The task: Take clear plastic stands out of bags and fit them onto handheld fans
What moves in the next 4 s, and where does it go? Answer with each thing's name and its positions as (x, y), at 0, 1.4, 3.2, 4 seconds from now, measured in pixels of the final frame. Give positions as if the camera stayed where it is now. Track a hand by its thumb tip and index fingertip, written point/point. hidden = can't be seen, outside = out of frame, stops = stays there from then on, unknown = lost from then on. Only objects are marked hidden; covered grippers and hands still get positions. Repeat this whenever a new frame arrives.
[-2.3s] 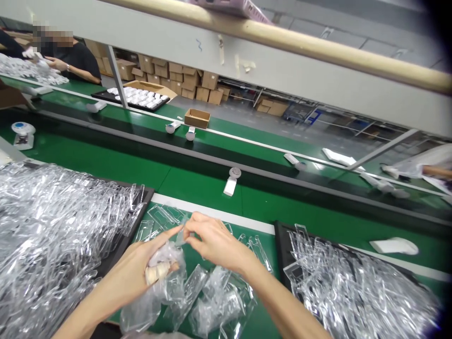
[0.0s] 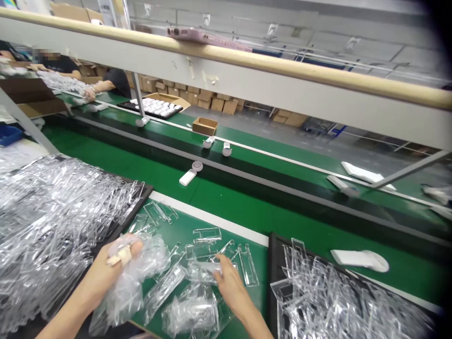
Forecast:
white handheld fan: hidden hidden (141, 260) (177, 228)
right hand: (217, 272)/(214, 254) (175, 179)/(171, 172) unknown

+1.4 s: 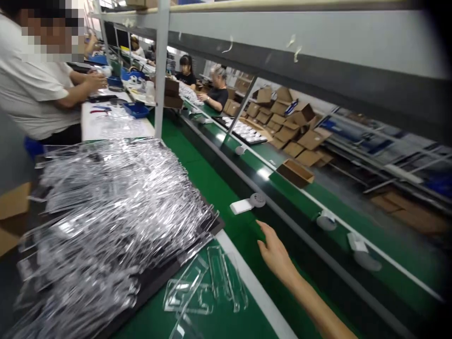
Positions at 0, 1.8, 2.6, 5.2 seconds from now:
white handheld fan: hidden outside outside (341, 279)

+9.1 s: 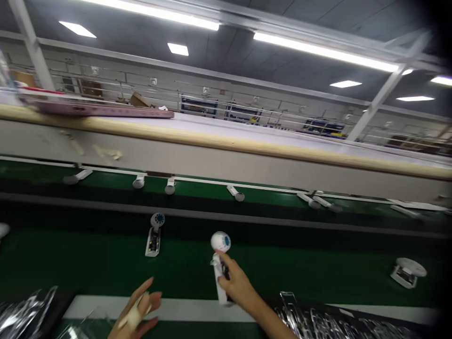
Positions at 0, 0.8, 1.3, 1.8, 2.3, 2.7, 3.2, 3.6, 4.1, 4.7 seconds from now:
white handheld fan: (222, 265) hidden hidden hidden outside (162, 314) stops
clear plastic stand: hidden hidden hidden hidden outside (174, 317) stops
left hand: (140, 284)/(149, 281) outside/(142, 297) outside/(163, 331) outside (85, 320)/(86, 307) outside outside outside outside outside
right hand: (224, 278)/(217, 251) outside outside outside unknown

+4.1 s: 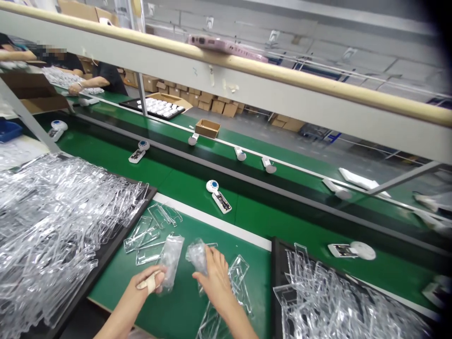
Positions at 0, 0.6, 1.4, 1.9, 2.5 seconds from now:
clear plastic bag: (169, 262) (185, 289) (171, 250) (177, 261) (154, 285)
clear plastic bag: (197, 254) (199, 254) (198, 263) (206, 268) (202, 267)
left hand: (164, 270)/(167, 271) (183, 278)/(189, 274) (167, 240)/(162, 242) (182, 234)/(181, 234) (189, 242)/(186, 249)
right hand: (201, 271)/(203, 246) (191, 277)/(185, 290) (218, 288)/(211, 282) (220, 264)/(214, 271) (213, 277)/(209, 279)

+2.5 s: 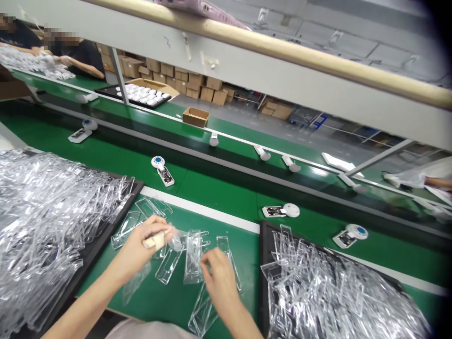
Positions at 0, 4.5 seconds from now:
white handheld fan: (281, 211) (223, 201)
left hand: (175, 234)/(174, 241) (229, 177)/(223, 178)
right hand: (204, 264)/(200, 266) (240, 222)/(243, 214)

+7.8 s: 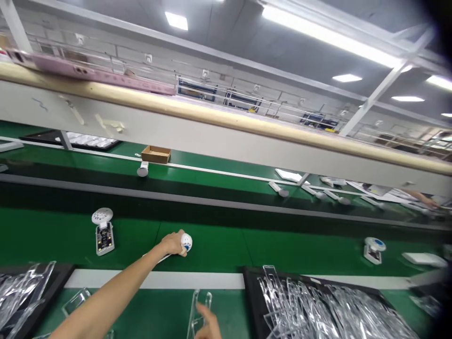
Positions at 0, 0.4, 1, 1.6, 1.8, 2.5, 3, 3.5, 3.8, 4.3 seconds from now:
white handheld fan: (179, 246) (180, 273) outside outside outside (165, 241) (103, 263) stops
clear plastic stand: hidden hidden hidden outside outside (172, 251) (103, 276) stops
clear plastic stand: hidden (74, 322) (74, 322) (74, 322) (74, 322) (74, 322) (75, 320) (76, 318) outside outside
left hand: (185, 245)/(183, 237) (183, 233)/(182, 225) (183, 264)/(183, 254) (202, 332)/(195, 298) outside/(195, 306) (168, 232)/(166, 232) (70, 306)/(92, 294) (71, 314)/(82, 306) outside outside

